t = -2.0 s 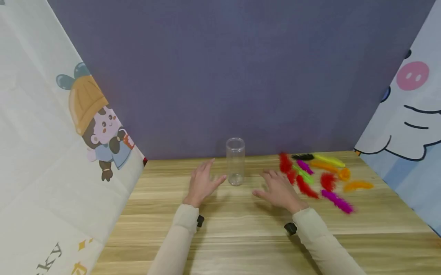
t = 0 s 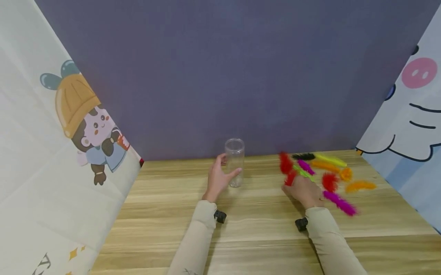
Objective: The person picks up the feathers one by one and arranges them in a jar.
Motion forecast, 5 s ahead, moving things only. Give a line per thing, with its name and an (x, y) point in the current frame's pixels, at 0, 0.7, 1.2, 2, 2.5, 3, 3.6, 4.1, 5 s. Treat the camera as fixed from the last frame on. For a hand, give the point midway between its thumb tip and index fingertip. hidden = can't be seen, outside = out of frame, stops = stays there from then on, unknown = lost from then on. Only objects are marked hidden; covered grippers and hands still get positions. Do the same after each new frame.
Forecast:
slender red feather: (290, 179) (290, 178) (284, 173) (276, 169) (277, 165) (274, 163) (271, 167) (273, 164) (272, 160)
right hand: (292, 193) (295, 192) (290, 182) (289, 173) (290, 170) (289, 169) (289, 169) (289, 170) (291, 167)

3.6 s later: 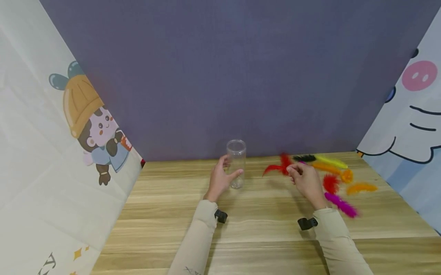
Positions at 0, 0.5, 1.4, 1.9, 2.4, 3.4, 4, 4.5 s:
slender red feather: (274, 168) (275, 165) (274, 161) (274, 162) (272, 160) (264, 137) (258, 135) (255, 136)
right hand: (291, 170) (291, 171) (293, 168) (293, 165) (291, 160) (285, 137) (278, 134) (274, 135)

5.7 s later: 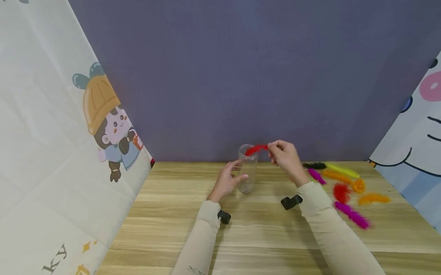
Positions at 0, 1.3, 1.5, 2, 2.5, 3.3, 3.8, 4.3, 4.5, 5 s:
slender red feather: (256, 149) (249, 184) stops
right hand: (270, 147) (262, 149) (263, 150) (279, 160) (312, 176) (336, 205) (333, 213) (333, 212) (332, 210) (326, 200)

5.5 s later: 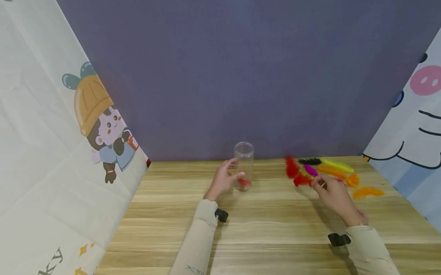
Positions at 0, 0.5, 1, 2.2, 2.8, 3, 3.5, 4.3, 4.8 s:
fluffy red feather: (302, 180) (297, 173) (293, 171) (285, 151) (280, 144) (277, 143) (271, 140) (258, 139) (253, 139)
right hand: (316, 184) (311, 179) (307, 176) (298, 157) (293, 151) (290, 150) (285, 146) (273, 143) (266, 144)

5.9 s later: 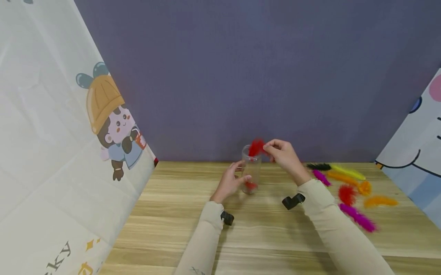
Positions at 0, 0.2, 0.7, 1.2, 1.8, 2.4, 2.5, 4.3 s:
fluffy red feather: (256, 147) (255, 148) (249, 182) stops
right hand: (266, 148) (264, 148) (263, 147) (271, 153) (303, 177) (349, 181) (359, 183) unknown

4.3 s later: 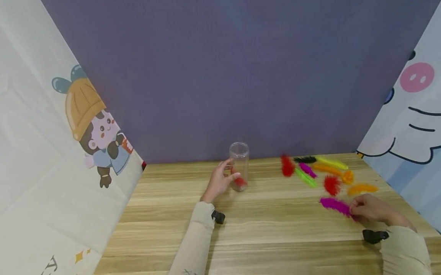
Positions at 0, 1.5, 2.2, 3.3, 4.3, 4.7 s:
long magenta feather: hidden (317, 178) (306, 173) (290, 166) (273, 148) (268, 146)

